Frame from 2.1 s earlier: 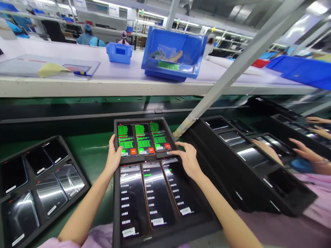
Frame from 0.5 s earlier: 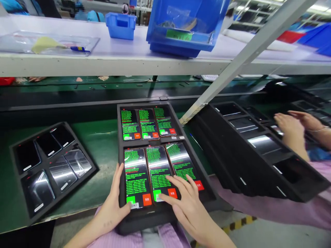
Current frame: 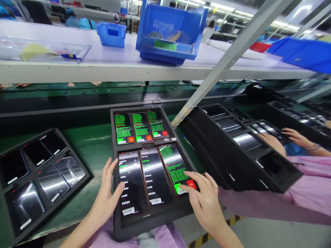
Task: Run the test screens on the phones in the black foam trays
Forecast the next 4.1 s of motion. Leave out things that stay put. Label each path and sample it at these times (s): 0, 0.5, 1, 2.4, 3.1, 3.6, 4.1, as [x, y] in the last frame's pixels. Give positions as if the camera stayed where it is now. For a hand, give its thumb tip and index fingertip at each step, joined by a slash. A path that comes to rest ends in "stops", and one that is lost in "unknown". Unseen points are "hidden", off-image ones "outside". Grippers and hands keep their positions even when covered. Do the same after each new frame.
left hand: [121, 179]/[117, 160] [124, 144]/[123, 143] [114, 130]/[115, 127] [122, 169]/[108, 151] [124, 175]/[112, 150] [125, 190]/[113, 159] [122, 192]/[111, 167]
right hand: [191, 188]/[179, 187] [158, 131]/[154, 136] [148, 121]/[142, 126] [183, 166]/[171, 165] [167, 172]/[157, 166] [167, 193]/[156, 190] [188, 196]/[176, 193]

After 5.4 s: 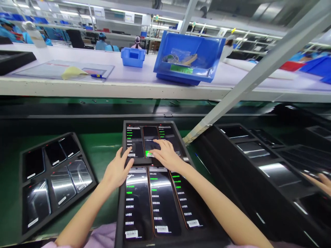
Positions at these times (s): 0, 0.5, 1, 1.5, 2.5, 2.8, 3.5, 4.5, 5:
left hand: [132, 158]/[130, 148] [127, 146]/[129, 142] [127, 149]/[130, 148] [126, 148]/[129, 143] [117, 242]/[130, 216] [113, 241]/[128, 213] [124, 184]/[129, 164] [139, 177]/[145, 152] [139, 178]/[146, 151]
right hand: [156, 151]/[150, 152] [160, 141]/[155, 142] [159, 144]/[152, 149] [173, 142]/[166, 148] [171, 221]/[161, 214] [181, 218]/[168, 211] [190, 196]/[189, 169] [173, 180]/[164, 146] [174, 178]/[163, 146]

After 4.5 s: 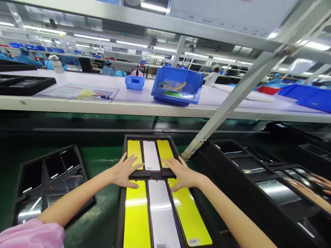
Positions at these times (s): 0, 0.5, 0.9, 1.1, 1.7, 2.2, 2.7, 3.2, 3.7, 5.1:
left hand: [139, 189]/[145, 165] [140, 190]/[146, 163] [138, 186]/[144, 163] [139, 185]/[144, 163] [139, 184]/[143, 160] [136, 169]/[135, 157] [128, 164]/[131, 160] [128, 166]/[131, 163] [130, 166]/[132, 164] [125, 185]/[128, 175]
right hand: [172, 194]/[163, 160] [173, 191]/[162, 159] [173, 192]/[161, 160] [175, 194]/[162, 159] [172, 189]/[161, 156] [155, 188]/[149, 157] [154, 189]/[148, 156] [152, 189]/[148, 156] [158, 180]/[157, 165] [200, 241]/[187, 221]

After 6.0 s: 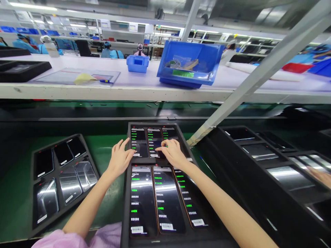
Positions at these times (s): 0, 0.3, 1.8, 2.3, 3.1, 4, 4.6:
left hand: [132, 151]/[136, 153] [132, 150]/[135, 147] [135, 204]/[124, 173] [136, 214]/[127, 175] [134, 218]/[128, 180] [135, 158]/[138, 156] [128, 142]/[135, 144]
right hand: [161, 147]/[154, 151] [180, 144]/[169, 148] [183, 220]/[170, 218] [189, 223]/[173, 218] [183, 232]/[168, 225] [174, 152]/[171, 155] [165, 141]/[158, 146]

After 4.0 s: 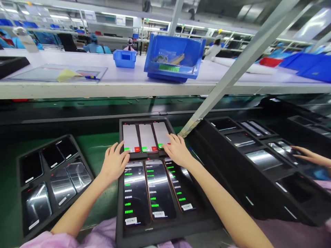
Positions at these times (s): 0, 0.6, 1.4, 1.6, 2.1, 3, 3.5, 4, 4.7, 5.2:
left hand: [128, 155]/[131, 152] [120, 140]/[127, 141] [126, 143]/[117, 130] [126, 145]/[117, 130] [128, 146]/[117, 130] [126, 143]/[117, 130] [127, 179]/[134, 178] [124, 182]/[130, 184] [118, 216]/[130, 212] [114, 213]/[129, 203]
right hand: [165, 145]/[162, 149] [156, 136]/[150, 142] [159, 138]/[152, 143] [158, 138]/[152, 143] [156, 141]/[149, 145] [171, 136]/[163, 141] [177, 168]/[168, 176] [173, 189]/[162, 186] [178, 203]/[165, 202] [185, 202]/[172, 200]

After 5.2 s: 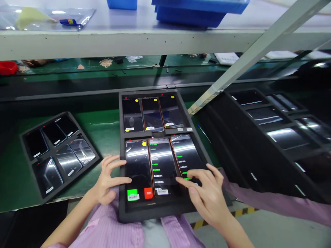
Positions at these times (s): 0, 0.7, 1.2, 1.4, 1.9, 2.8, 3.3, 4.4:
left hand: [114, 194]/[131, 182] [117, 179]/[131, 163] [123, 118]/[130, 115] [131, 111]/[132, 111] [130, 138]/[139, 137] [154, 106]/[153, 111] [149, 107]/[151, 110] [119, 194]/[133, 191]
right hand: [194, 184]/[177, 180] [208, 180]/[191, 181] [190, 123]/[179, 121] [176, 113]/[169, 116] [186, 135]/[173, 135] [160, 123]/[151, 128] [177, 156]/[163, 155] [177, 183]/[167, 188]

